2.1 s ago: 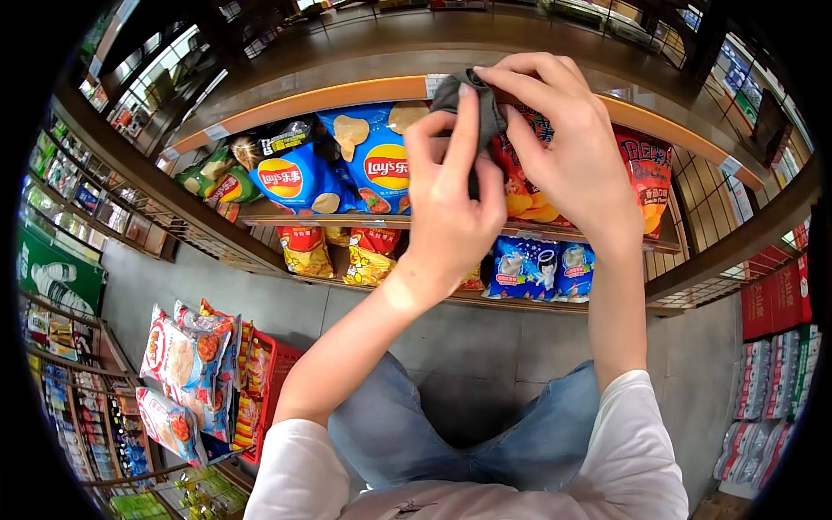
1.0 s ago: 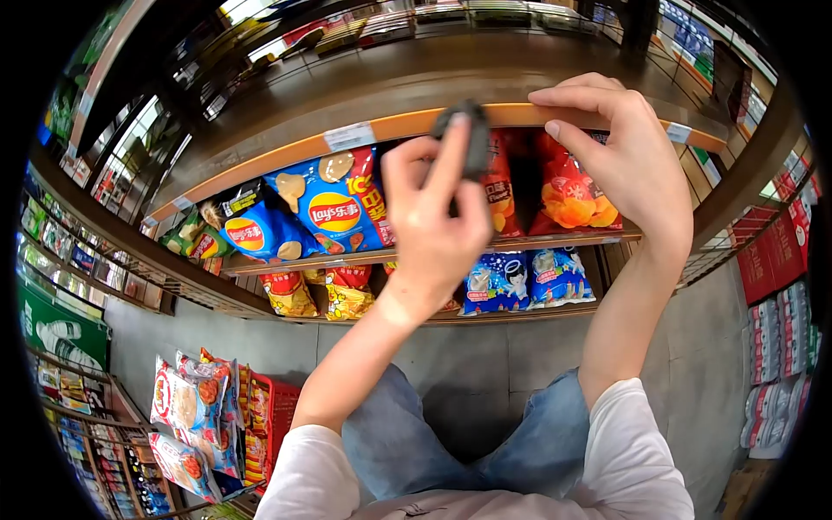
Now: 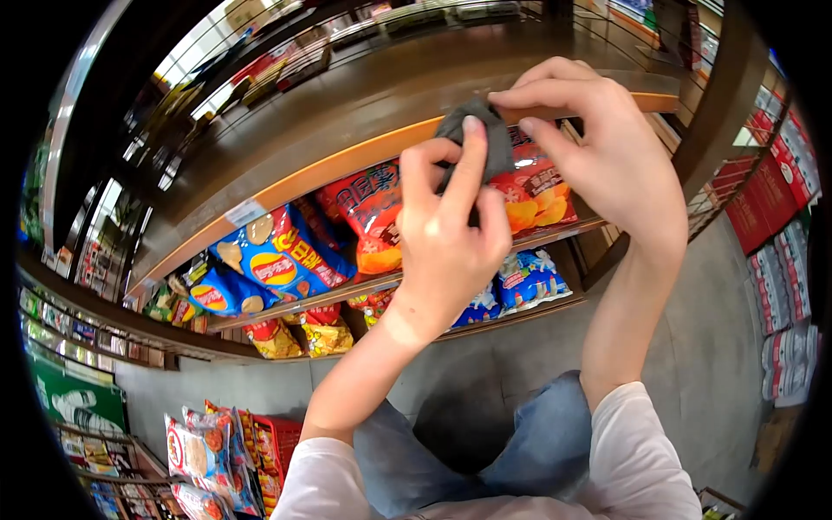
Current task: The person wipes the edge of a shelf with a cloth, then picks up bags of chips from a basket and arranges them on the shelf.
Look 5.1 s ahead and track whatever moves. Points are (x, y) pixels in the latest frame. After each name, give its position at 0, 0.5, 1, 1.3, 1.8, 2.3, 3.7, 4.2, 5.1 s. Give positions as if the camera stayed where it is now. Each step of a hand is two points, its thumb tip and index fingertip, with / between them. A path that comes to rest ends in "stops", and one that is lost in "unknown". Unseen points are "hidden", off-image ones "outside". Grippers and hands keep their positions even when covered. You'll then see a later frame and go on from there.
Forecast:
dark gray cloth: (477, 139) (557, 126) (565, 133) (591, 128) (639, 121) (666, 119) (114, 341) (116, 306) (119, 301)
left hand: (466, 186)/(485, 123) (547, 171)/(561, 111) (546, 178)/(573, 119) (574, 172)/(594, 113) (651, 180)/(659, 133) (642, 190)/(657, 163) (113, 339)/(101, 336) (118, 311)/(108, 294) (115, 310)/(113, 288)
right hand: (539, 122)/(510, 92) (624, 146)/(624, 93) (627, 128)/(626, 91) (642, 129)/(630, 96) (616, 92)/(621, 101) (620, 104)/(625, 103) (133, 266)/(141, 244) (144, 258)/(152, 248) (161, 324)/(133, 288)

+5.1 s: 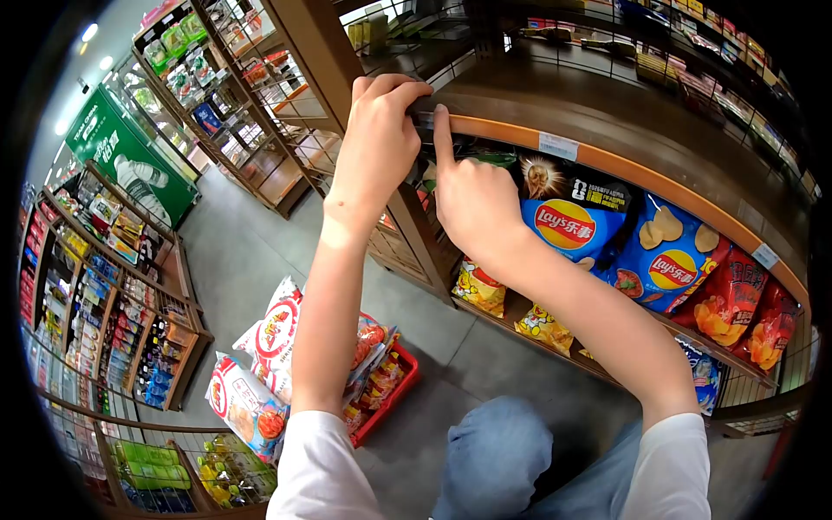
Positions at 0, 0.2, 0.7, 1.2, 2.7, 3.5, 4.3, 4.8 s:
dark gray cloth: (420, 109) (422, 112) (430, 108) (459, 102) (478, 120) (457, 131) (472, 136) (477, 136)
left hand: (396, 114)/(427, 86) (400, 119)/(430, 93) (410, 113)/(435, 88) (436, 107)/(466, 87) (488, 157)/(505, 110) (460, 178)/(439, 112) (439, 164)/(449, 106) (496, 178)/(463, 108)
right hand: (452, 191)/(450, 115) (457, 193)/(453, 113) (463, 195)/(455, 117) (464, 196)/(456, 119) (604, 210)/(610, 151) (491, 166)/(462, 115) (493, 133)/(482, 121) (513, 111)/(495, 107)

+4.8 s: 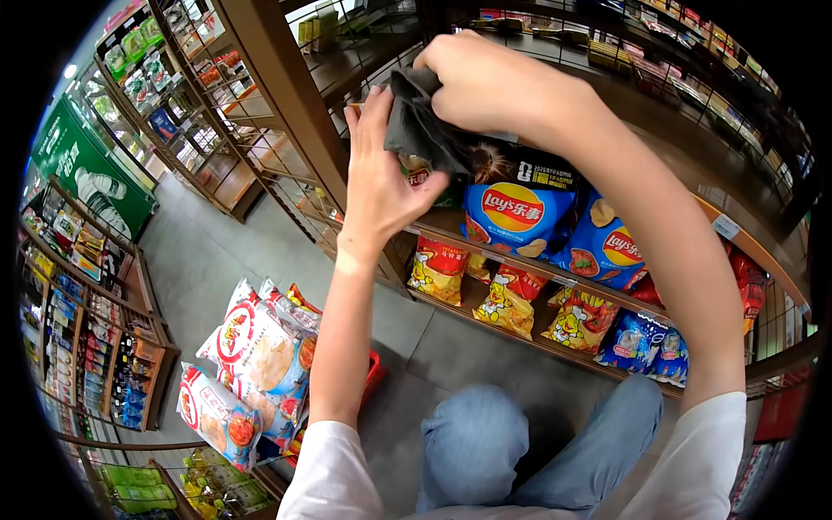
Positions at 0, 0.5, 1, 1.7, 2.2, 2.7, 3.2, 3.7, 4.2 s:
dark gray cloth: (419, 123) (434, 124) (483, 134) (504, 147) (533, 140) (532, 120) (687, 182) (682, 177) (619, 154)
left hand: (440, 165)/(405, 98) (478, 150)/(414, 91) (475, 150)/(414, 87) (445, 144)/(416, 89) (477, 138)/(416, 93) (467, 137)/(413, 92) (530, 156)/(429, 95) (607, 181)/(616, 150) (549, 153)/(557, 122)
right hand: (454, 97)/(436, 94) (465, 125)/(455, 114) (529, 155)/(509, 116) (506, 240)/(518, 123) (526, 192)/(547, 134) (557, 94)/(563, 99) (702, 183)/(701, 162) (699, 175)/(695, 156) (641, 155)/(628, 125)

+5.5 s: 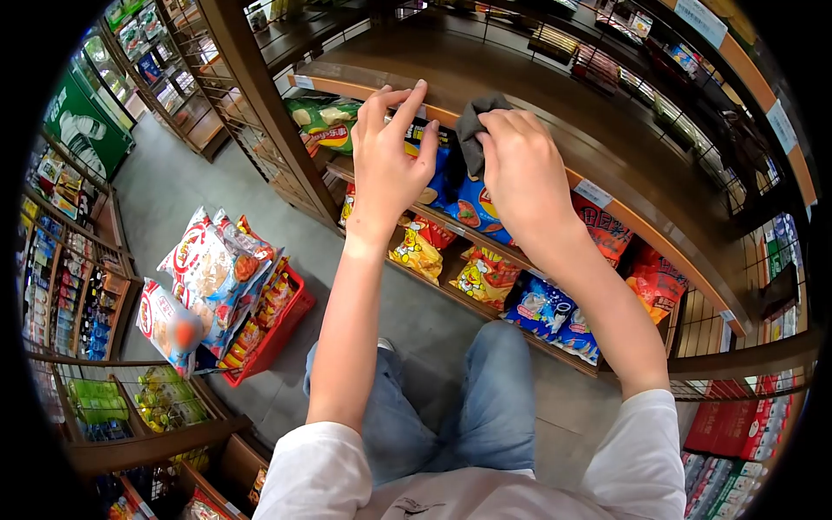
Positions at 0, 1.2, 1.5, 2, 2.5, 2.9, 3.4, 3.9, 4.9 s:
dark gray cloth: (476, 130) (481, 134) (499, 140) (516, 147) (529, 147) (570, 170) (593, 193) (627, 216) (683, 265)
left hand: (431, 129)/(427, 86) (437, 136)/(423, 85) (454, 133)/(423, 84) (449, 133)/(422, 85) (434, 117)/(427, 83) (563, 196)/(542, 132) (561, 186)/(544, 131) (577, 187)/(577, 138) (580, 186)/(597, 160)
right hand: (493, 144)/(487, 129) (494, 138)/(492, 123) (511, 147)/(509, 135) (526, 153)/(526, 139) (539, 119)/(538, 116) (580, 137)/(573, 129) (609, 177)/(603, 167) (644, 201)/(637, 187) (692, 272)/(695, 258)

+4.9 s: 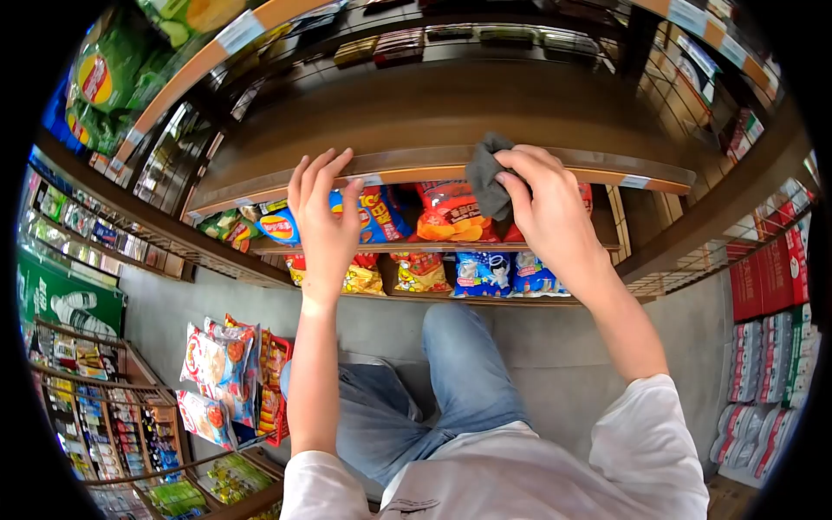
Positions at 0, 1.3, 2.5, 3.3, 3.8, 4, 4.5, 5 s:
dark gray cloth: (490, 175) (573, 183) (616, 180) (627, 191) (679, 192) (659, 185) (660, 179) (672, 182)
left hand: (353, 182)/(348, 154) (527, 190)/(538, 166) (602, 197)/(620, 170) (617, 177)/(624, 154) (608, 212)/(637, 189) (601, 209)/(632, 183) stops
right hand: (508, 175)/(503, 158) (651, 201)/(662, 179) (625, 228)/(639, 180) (615, 221)/(637, 167) (685, 189)/(685, 164) (669, 208)/(663, 183) (667, 210)/(666, 174) (683, 201)/(682, 169)

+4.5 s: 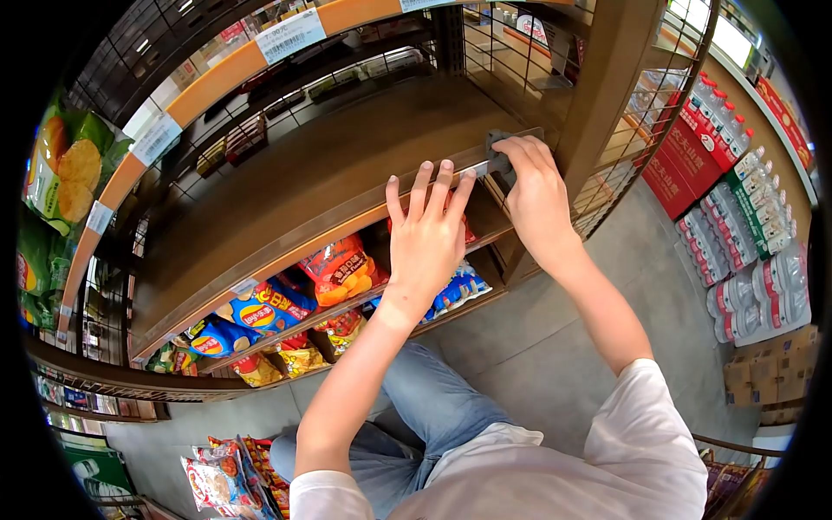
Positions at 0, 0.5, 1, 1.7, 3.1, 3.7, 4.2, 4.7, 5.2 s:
dark gray cloth: (499, 155) (517, 148) (291, 136) (146, 343) (135, 336) (140, 336) (143, 333) (136, 345) (144, 334)
left hand: (450, 217)/(469, 175) (454, 217)/(467, 175) (439, 263)/(449, 219) (154, 376)/(141, 370) (159, 352)/(135, 352) stops
right hand: (521, 178)/(502, 146) (536, 160)/(522, 131) (316, 107)/(266, 114) (142, 325)/(128, 337) (124, 346)/(135, 341) (128, 342)/(137, 342) (130, 339)/(140, 339) (126, 351)/(130, 345) (135, 332)/(140, 333)

